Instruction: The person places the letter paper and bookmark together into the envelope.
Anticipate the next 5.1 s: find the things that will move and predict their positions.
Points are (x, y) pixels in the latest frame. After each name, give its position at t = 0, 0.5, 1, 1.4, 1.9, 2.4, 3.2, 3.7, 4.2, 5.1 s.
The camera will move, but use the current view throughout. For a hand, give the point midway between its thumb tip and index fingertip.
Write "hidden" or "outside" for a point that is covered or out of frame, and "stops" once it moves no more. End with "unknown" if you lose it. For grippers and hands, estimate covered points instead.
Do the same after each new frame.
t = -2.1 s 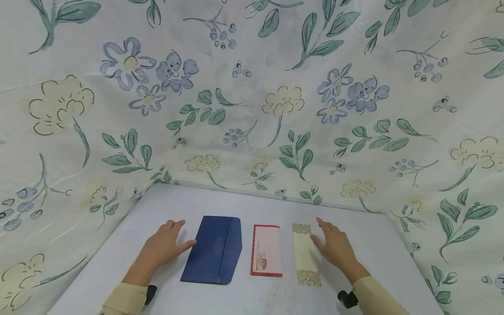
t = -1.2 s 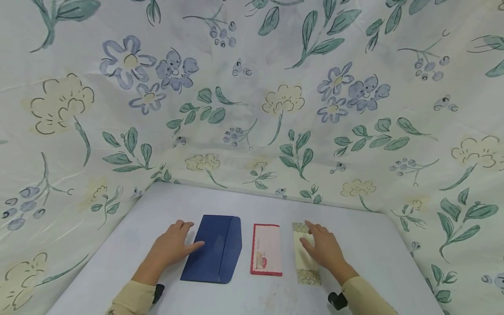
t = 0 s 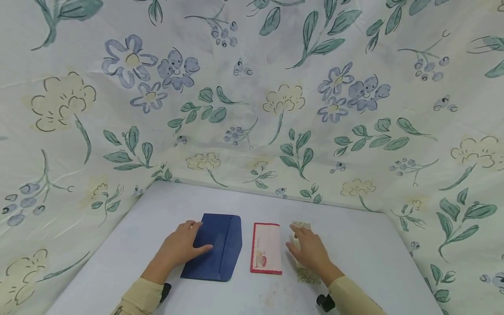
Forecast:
left hand: (194, 234) (200, 233) (203, 235) (206, 234) (211, 236) (211, 238) (210, 238) (211, 238) (213, 238) (216, 237)
right hand: (275, 233) (269, 235) (266, 235) (262, 236) (260, 236) (258, 236) (255, 237) (252, 237) (248, 239) (240, 238)

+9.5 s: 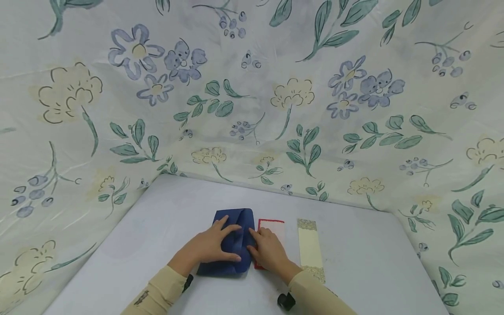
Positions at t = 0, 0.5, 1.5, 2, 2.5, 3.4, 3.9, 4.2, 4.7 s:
right hand: (236, 237) (236, 238) (237, 236) (237, 236) (237, 236) (238, 235) (239, 231) (241, 230) (244, 229)

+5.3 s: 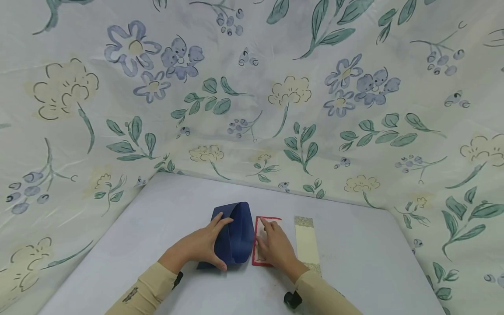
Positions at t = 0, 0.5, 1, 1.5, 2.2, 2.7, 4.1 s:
right hand: (246, 227) (250, 227) (254, 228) (257, 228) (264, 226) (263, 227) (258, 231)

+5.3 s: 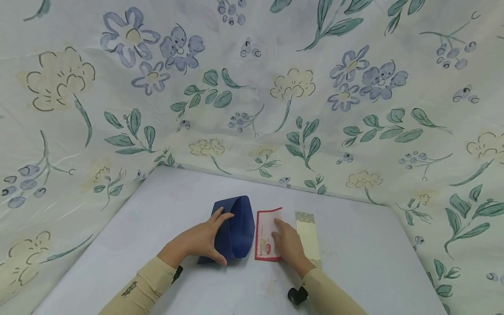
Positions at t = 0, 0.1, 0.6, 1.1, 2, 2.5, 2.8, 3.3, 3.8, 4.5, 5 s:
red-bordered letter paper: (270, 234) (270, 234) (272, 233) (274, 231) (275, 229) (274, 228) (274, 228) (275, 227) (274, 226) (272, 223) (269, 222)
right hand: (261, 224) (261, 224) (262, 222) (265, 220) (266, 218) (266, 218) (266, 217) (266, 216) (266, 215) (264, 213) (261, 212)

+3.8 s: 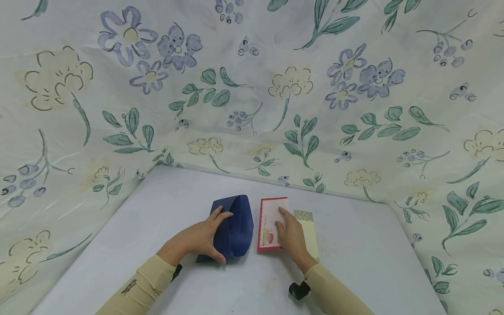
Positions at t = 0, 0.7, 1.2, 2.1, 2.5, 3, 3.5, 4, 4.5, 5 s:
red-bordered letter paper: (272, 224) (270, 221) (268, 220) (262, 219) (259, 220) (255, 222) (250, 224) (245, 225) (242, 226) (240, 227)
right hand: (264, 214) (262, 212) (259, 210) (254, 209) (251, 210) (246, 212) (242, 213) (236, 215) (235, 216) (233, 218)

